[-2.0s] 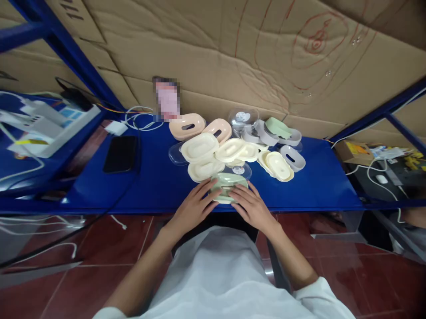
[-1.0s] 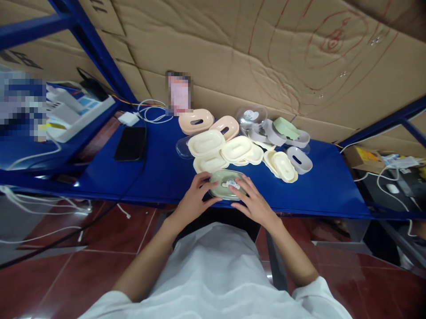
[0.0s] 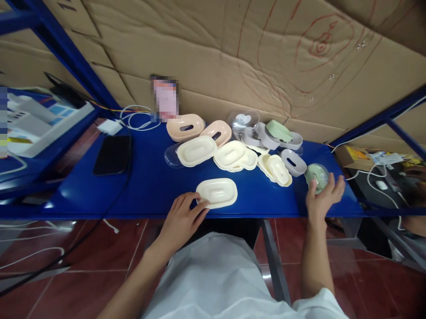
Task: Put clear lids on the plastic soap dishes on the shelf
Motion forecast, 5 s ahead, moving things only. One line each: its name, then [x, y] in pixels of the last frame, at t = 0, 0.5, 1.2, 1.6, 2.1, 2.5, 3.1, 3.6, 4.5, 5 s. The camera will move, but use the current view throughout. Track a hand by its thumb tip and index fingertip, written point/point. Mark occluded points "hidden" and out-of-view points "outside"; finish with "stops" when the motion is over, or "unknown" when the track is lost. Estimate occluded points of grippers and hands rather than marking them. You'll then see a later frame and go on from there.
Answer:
cream soap dish base: [217, 192] [223, 194] [183, 181] [177, 189] stops
cream soap dish base: [278, 169] [263, 190] [235, 184] [235, 185] hidden hidden hidden hidden hidden hidden
lavender soap dish: [294, 162] [294, 162] [294, 162] [291, 159] [225, 194] [219, 191] [224, 188] [225, 187] [229, 191] [241, 197]
clear plastic lid: [172, 157] [172, 157] [172, 157] [172, 157] [172, 157] [172, 157] [167, 157] [179, 167] [229, 189] [241, 194]
left hand: [205, 208]/[208, 203] [209, 209]/[212, 208] [173, 201]/[174, 197] [213, 209]/[224, 194] [211, 209]/[218, 193] [201, 205]/[208, 193] [178, 162]/[173, 147] [180, 181]/[172, 162] [221, 206]/[221, 188] [211, 207]/[213, 186]
right hand: [307, 181]/[325, 173] [284, 186]/[279, 182] [247, 198]/[238, 187] [289, 167]/[293, 161] [231, 210]/[222, 201] [227, 208]/[220, 198] [229, 203]/[223, 192] [231, 204]/[239, 183] [235, 211]/[234, 188] [245, 212]/[248, 191]

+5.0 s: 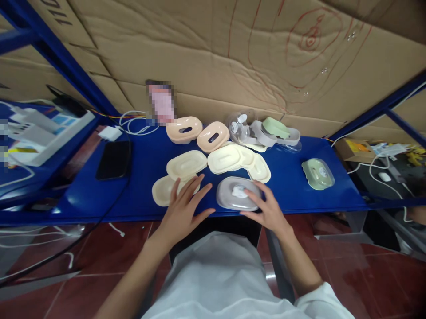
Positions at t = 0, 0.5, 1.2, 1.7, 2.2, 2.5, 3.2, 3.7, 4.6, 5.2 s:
cream soap dish base: [170, 190] [195, 193] [218, 199] hidden hidden hidden hidden hidden hidden hidden
lavender soap dish: [238, 194] [296, 168] [300, 171] stops
clear plastic lid: [239, 191] [296, 166] [301, 169] stops
lavender soap dish: [263, 135] [263, 135] [268, 134] [219, 193] [216, 195] [216, 194] [214, 196] [272, 180] [278, 165] [278, 165]
clear plastic lid: hidden [239, 129] [239, 129] [239, 129] [242, 132] [230, 184] [215, 194] [273, 179] [277, 166] [277, 166]
cream soap dish base: [224, 159] [224, 159] [224, 159] [224, 159] [224, 159] [224, 159] [224, 159] [224, 159] [211, 175] [207, 193]
green soap dish: [276, 128] [276, 128] [276, 128] [276, 128] [276, 128] [276, 128] [276, 128] [276, 128] [276, 128] [236, 168]
left hand: [210, 206]/[211, 185] [191, 210]/[195, 205] [209, 211]/[216, 206] [211, 209]/[217, 198] [209, 207]/[212, 199] [209, 209]/[208, 184] [209, 209]/[207, 191] [209, 211]/[206, 185] [212, 192]/[217, 185] [207, 207]/[207, 184]
right hand: [245, 209]/[246, 188] [286, 175]/[299, 163] [266, 142]/[267, 138] [230, 213]/[222, 200] [246, 130]/[250, 124] [250, 174]/[245, 166] [219, 213]/[211, 193] [263, 194]/[276, 177] [259, 184]/[257, 172] [244, 180]/[232, 172]

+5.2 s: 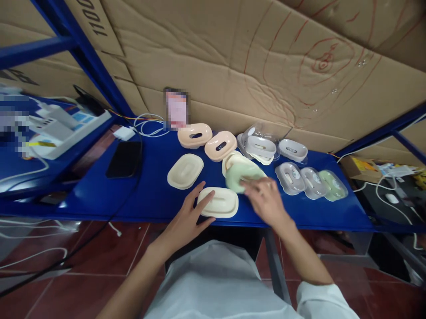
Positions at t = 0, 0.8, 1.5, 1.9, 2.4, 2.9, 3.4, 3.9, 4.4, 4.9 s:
green soap dish: [244, 177] [212, 195] [214, 195] [214, 196] [211, 198] [212, 200] [211, 203] [213, 202] [244, 202] [332, 215]
clear plastic lid: [248, 140] [248, 140] [251, 137] [252, 139] [217, 191] [214, 197] [213, 200] [215, 200] [247, 200] [333, 213]
left hand: [211, 215]/[214, 192] [206, 211]/[208, 199] [206, 209]/[210, 198] [207, 210]/[211, 199] [205, 211]/[200, 184] [204, 212]/[202, 185] [204, 214]/[204, 188] [204, 214]/[204, 189] [205, 214]/[204, 188] [205, 210]/[209, 197]
right hand: [250, 190]/[239, 181] [219, 209]/[207, 204] [251, 123]/[256, 119] [254, 133]/[245, 127] [220, 199]/[212, 192] [215, 215]/[202, 206] [213, 217]/[201, 206] [212, 221]/[205, 203] [245, 220]/[250, 200] [324, 216]/[343, 212]

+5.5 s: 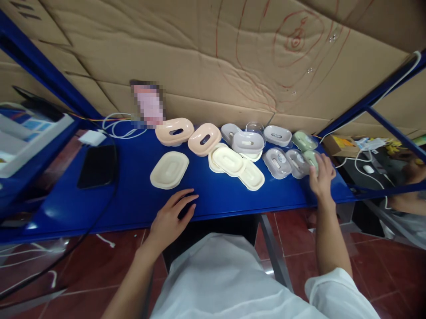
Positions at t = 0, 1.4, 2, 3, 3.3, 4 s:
green soap dish: [312, 159] [326, 163] stops
clear plastic lid: [313, 158] [327, 161] stops
lavender soap dish: [278, 136] [277, 133] [266, 170] [202, 195] stops
lavender soap dish: [248, 143] [248, 143] [248, 143] [248, 143] [248, 143] [264, 148]
left hand: [194, 205]/[198, 197] [194, 206]/[199, 199] [218, 175]/[229, 166] [198, 212]/[201, 200] [197, 211]/[201, 200] [196, 208]/[199, 198]
right hand: [309, 168]/[313, 157] [278, 142]/[278, 135] [262, 184]/[264, 175] [214, 213]/[202, 206] [229, 169]/[223, 159] [233, 135]/[235, 135]

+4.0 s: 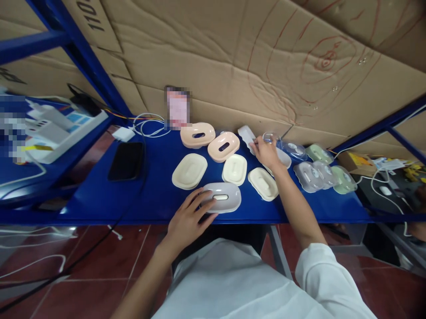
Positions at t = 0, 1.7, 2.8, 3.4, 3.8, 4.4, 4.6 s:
cream soap dish base: [190, 171] [190, 171] [190, 171] [190, 171] [190, 174] [211, 184] [210, 194]
lavender soap dish: [221, 198] [219, 196] [218, 195] [215, 198] [169, 158] [174, 163] [174, 163]
clear plastic lid: [271, 139] [273, 141] [218, 193] [215, 196] [167, 154] [172, 159] [172, 159]
left hand: [213, 212]/[217, 201] [213, 210]/[214, 202] [213, 211]/[215, 194] [207, 213]/[209, 199] [180, 172]/[161, 159] [221, 212]/[218, 200] [215, 211]/[207, 212]
right hand: [252, 143]/[253, 143] [268, 133]/[270, 135] [229, 211]/[223, 193] [241, 203]/[241, 180] [191, 210]/[185, 194] [275, 184]/[278, 170] [275, 178]/[275, 167]

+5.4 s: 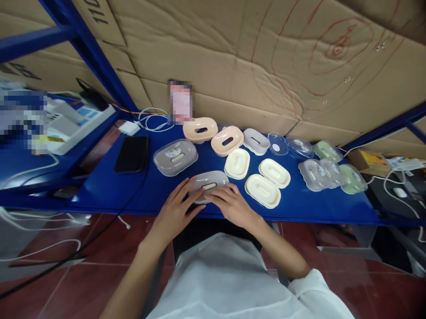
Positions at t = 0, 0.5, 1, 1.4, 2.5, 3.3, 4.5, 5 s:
lavender soap dish: [208, 186] [212, 191] [216, 191] [219, 190] [219, 187] [201, 190] [189, 182] [189, 182]
clear plastic lid: [278, 144] [280, 144] [236, 166] [220, 187] [220, 184] [203, 188] [191, 179] [191, 179]
cream soap dish base: [263, 191] [263, 191] [263, 191] [263, 191] [263, 191] [263, 191] [236, 189] hidden
lavender soap dish: [256, 141] [256, 141] [256, 141] [256, 141] [256, 141] [256, 141] [249, 180] [232, 193]
left hand: [202, 204]/[206, 189] [203, 207]/[206, 195] [206, 206]/[207, 181] [207, 205]/[214, 185] [212, 203]/[216, 183] [195, 203]/[193, 186] [219, 205]/[227, 191] [221, 207]/[228, 199]
right hand: [217, 203]/[203, 199] [273, 148]/[276, 149] [252, 164]/[243, 163] [241, 171]/[233, 168] [226, 201]/[219, 183] [233, 203]/[230, 182] [261, 197]/[254, 189] [246, 205]/[235, 196]

